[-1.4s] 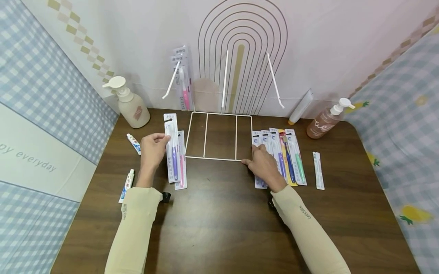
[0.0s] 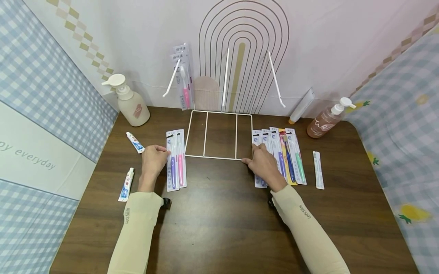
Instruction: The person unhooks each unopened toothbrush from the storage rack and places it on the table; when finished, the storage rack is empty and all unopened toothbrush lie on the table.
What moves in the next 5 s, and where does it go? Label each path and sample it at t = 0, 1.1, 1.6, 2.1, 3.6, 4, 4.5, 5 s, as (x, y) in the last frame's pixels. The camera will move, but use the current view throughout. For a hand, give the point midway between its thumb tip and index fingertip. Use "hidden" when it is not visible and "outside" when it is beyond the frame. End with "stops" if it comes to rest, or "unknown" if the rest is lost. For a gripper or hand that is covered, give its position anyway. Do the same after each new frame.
packaged pink toothbrush: (184, 82) (184, 82) (184, 82) (186, 83) (166, 145) (162, 159) (164, 162) (164, 162)
left hand: (170, 152) (177, 112) (181, 87) (180, 85) (161, 134) (159, 147) (160, 151) (161, 152)

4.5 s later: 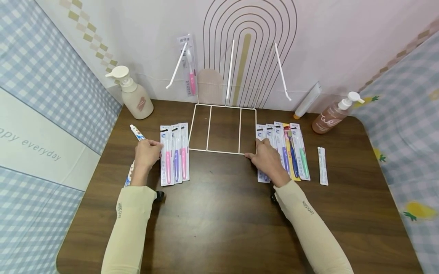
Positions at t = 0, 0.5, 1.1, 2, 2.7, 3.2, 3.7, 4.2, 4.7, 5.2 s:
packaged pink toothbrush: (189, 65) (189, 65) (189, 65) (189, 65) (189, 65) (192, 67) (193, 72) (195, 83) (178, 118) (160, 143)
left hand: (163, 145) (164, 146) (165, 147) (169, 136) (184, 89) (189, 73) (192, 69) (194, 81) (175, 112) (159, 133)

